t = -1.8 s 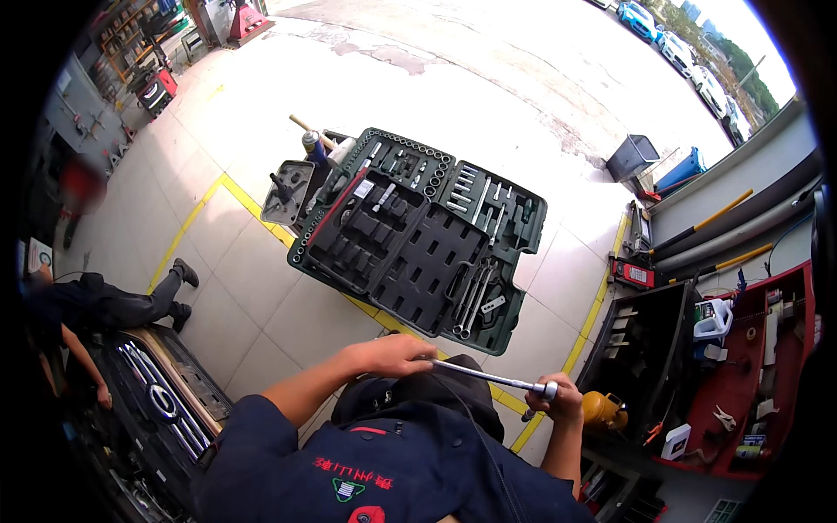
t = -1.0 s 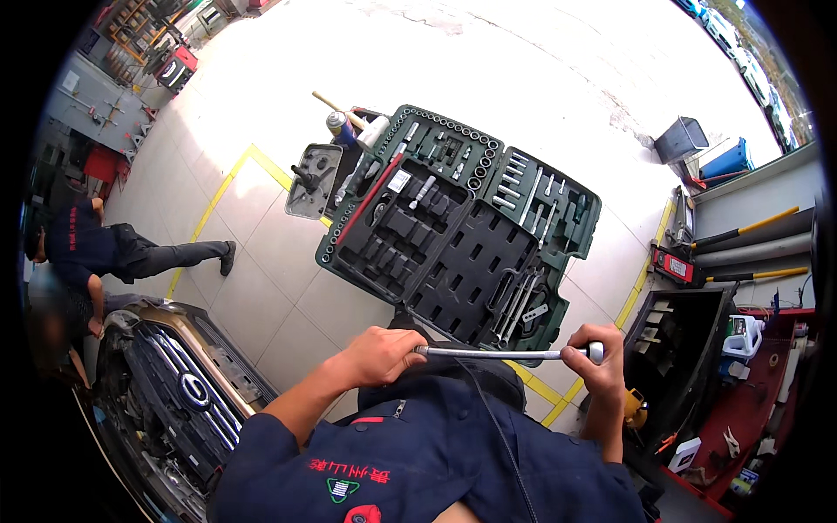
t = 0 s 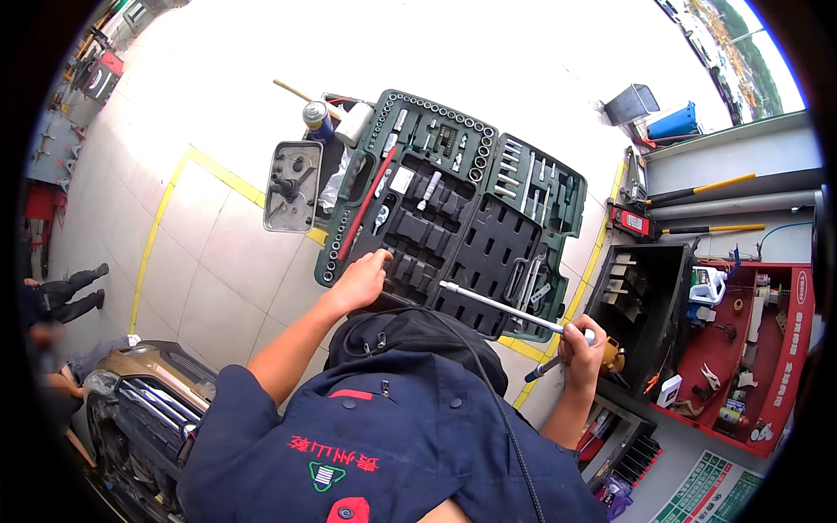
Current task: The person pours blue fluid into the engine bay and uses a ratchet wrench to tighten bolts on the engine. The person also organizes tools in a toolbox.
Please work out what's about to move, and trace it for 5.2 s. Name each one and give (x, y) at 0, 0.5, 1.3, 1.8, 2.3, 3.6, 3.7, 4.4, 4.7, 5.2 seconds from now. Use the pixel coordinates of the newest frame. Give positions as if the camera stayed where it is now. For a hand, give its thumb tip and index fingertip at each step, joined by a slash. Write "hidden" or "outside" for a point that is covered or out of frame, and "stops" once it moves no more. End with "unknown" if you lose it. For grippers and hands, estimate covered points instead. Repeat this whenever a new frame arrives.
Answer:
torque ratchet wrench with blue handle: (562, 356) (542, 349) (526, 337) (522, 334) (511, 337) (529, 362) (529, 362) (528, 359) (521, 351) (502, 339)
long chrome extension bar: (502, 307) (475, 305) (454, 298) (465, 289) (435, 286) (394, 225) stops
chrome swivel socket: (382, 261) (401, 248) (399, 252) stops
left hand: (387, 271)/(387, 262) (400, 250)/(397, 233) (397, 266)/(382, 266) (438, 279)/(431, 268) (409, 281)/(405, 273) (403, 217)/(391, 206) (402, 219)/(389, 210) (408, 202)/(400, 177) (405, 214)/(395, 158) (407, 214)/(395, 154)
right hand: (568, 327)/(570, 339) (540, 322)/(542, 335) (515, 312)/(519, 325) (511, 311)/(507, 316) (533, 309)/(508, 334) (576, 331)/(542, 351) (575, 330)/(541, 350) (569, 328)/(537, 348) (555, 316)/(526, 340) (520, 301)/(499, 330)

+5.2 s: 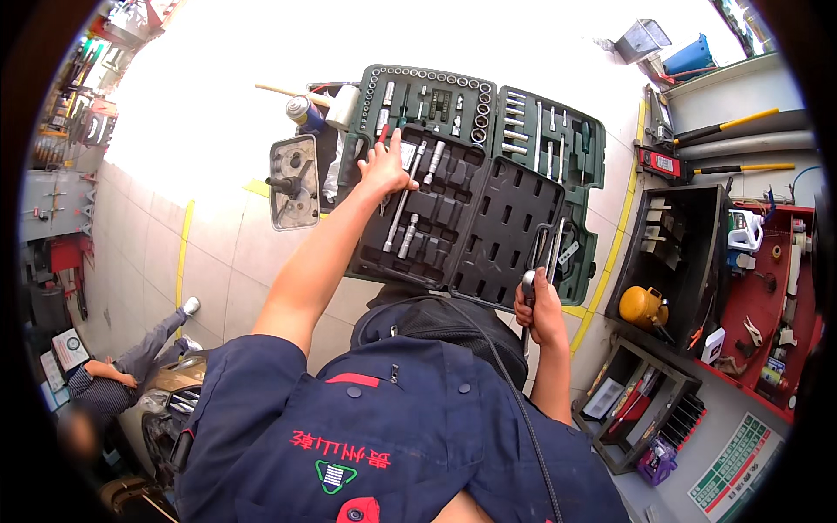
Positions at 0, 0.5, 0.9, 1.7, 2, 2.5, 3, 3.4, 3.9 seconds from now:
torque ratchet wrench with blue handle: (527, 311) (551, 300) (509, 265) (471, 242) (464, 225) (458, 212) stops
left hand: (416, 189)/(393, 129) (417, 188)/(394, 128) (414, 194)/(382, 150) (405, 226)/(378, 181) (406, 226)/(379, 180) (406, 225)/(378, 180) (409, 220)/(378, 180) (409, 210)/(393, 190) (402, 212)/(389, 202)
right hand: (542, 268)/(524, 301) (574, 237)/(545, 264) (504, 247)/(506, 270) (464, 225)/(463, 242) (460, 192)/(456, 211) (458, 181)/(455, 202) (458, 196)/(467, 194) (457, 196)/(465, 194) (456, 196)/(461, 199)

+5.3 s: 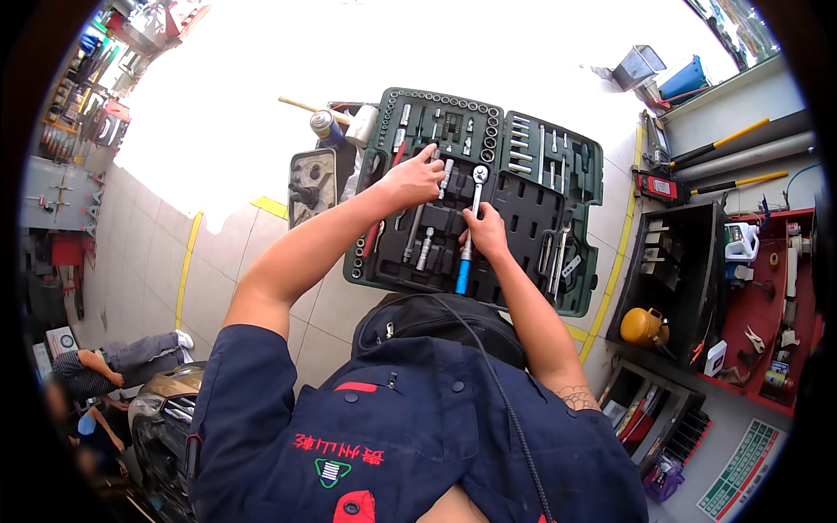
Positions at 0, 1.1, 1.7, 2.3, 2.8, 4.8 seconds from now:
long chrome extension bar: (420, 212) (414, 191) (420, 207) stops
left hand: (423, 193)/(420, 195) (382, 209)/(380, 204) (420, 228)/(406, 227) (448, 195)/(439, 171) (461, 231)/(463, 193) (461, 289)/(452, 290)

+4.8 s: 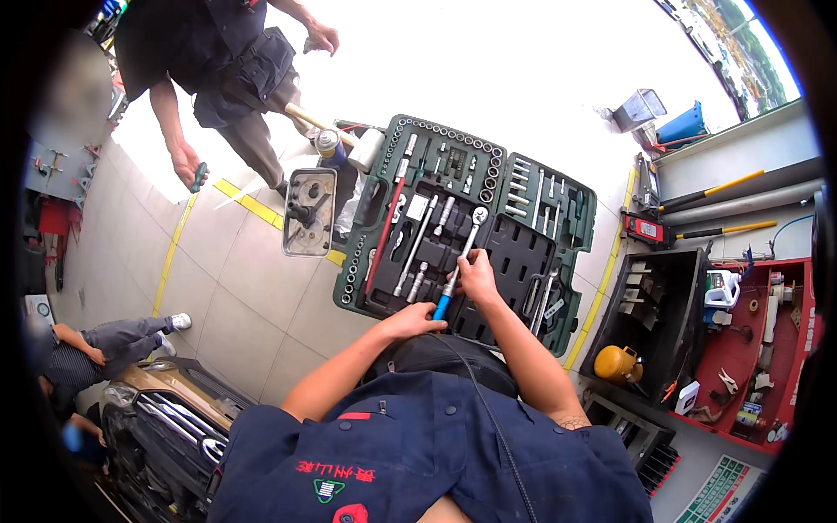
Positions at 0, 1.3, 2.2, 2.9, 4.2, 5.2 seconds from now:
long red tube: (385, 235) (385, 235) (379, 226) (374, 222) (430, 246) (449, 245)
left hand: (447, 323)/(437, 323) (432, 320)/(417, 319) (374, 254)/(363, 244) (368, 234)/(359, 230) (419, 234)/(430, 223) (452, 247)/(460, 243)
right hand: (458, 255)/(464, 256) (459, 238)/(470, 211) (532, 295)/(536, 283) (520, 292)/(523, 286) (523, 288)/(523, 291) (527, 285)/(527, 289)

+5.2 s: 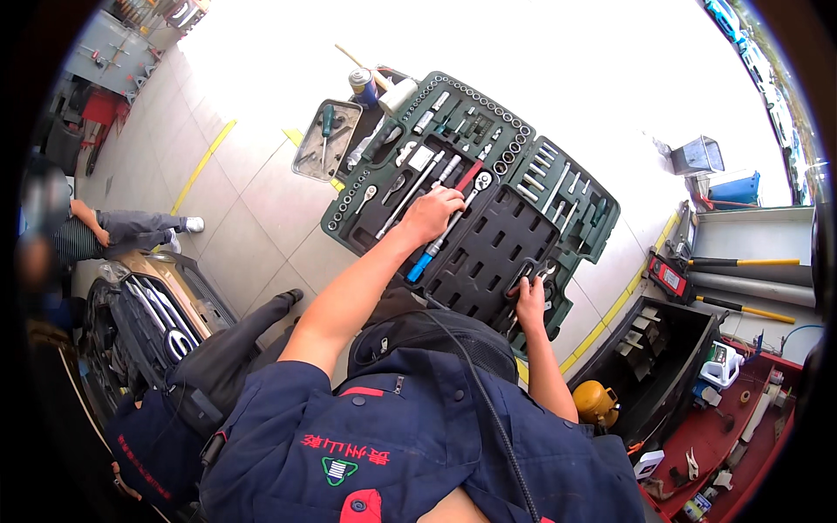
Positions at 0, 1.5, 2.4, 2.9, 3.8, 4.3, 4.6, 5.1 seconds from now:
long red tube: (447, 204) (443, 208) (437, 212) (403, 198) (442, 212) stops
left hand: (451, 209)/(461, 209) (418, 252)/(392, 255) (412, 261)/(396, 259) (386, 199)/(384, 203) (416, 253)/(400, 257) stops
right hand: (522, 279)/(522, 283) (448, 194)/(478, 156) (446, 195)/(474, 155) (406, 213)/(410, 203) (462, 176)/(484, 162) (458, 181)/(482, 171) (451, 198)/(486, 165) (450, 197)/(485, 167)

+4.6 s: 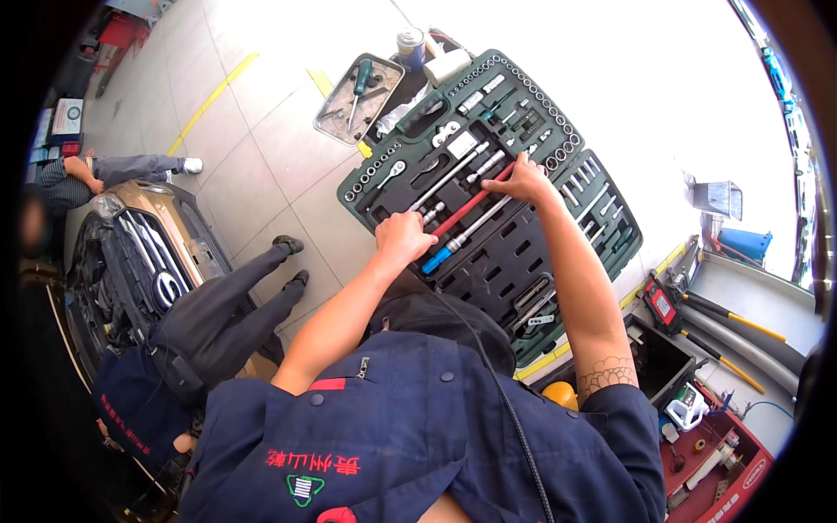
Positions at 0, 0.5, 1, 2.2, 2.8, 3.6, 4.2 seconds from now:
long red tube: (471, 204) (470, 204) (475, 203) (472, 206) (471, 209) (463, 179) (481, 201)
left hand: (435, 242)/(417, 237) (434, 241)/(417, 238) (439, 239)/(423, 237) (431, 251)/(414, 251) (430, 253)/(413, 251) (421, 162)/(437, 210) (438, 249)/(421, 248)
right hand: (483, 189)/(525, 161) (482, 187)/(524, 163) (466, 200)/(502, 205) (462, 209)/(482, 229) (458, 214)/(473, 228) (450, 204)/(463, 202) (464, 202)/(474, 220)

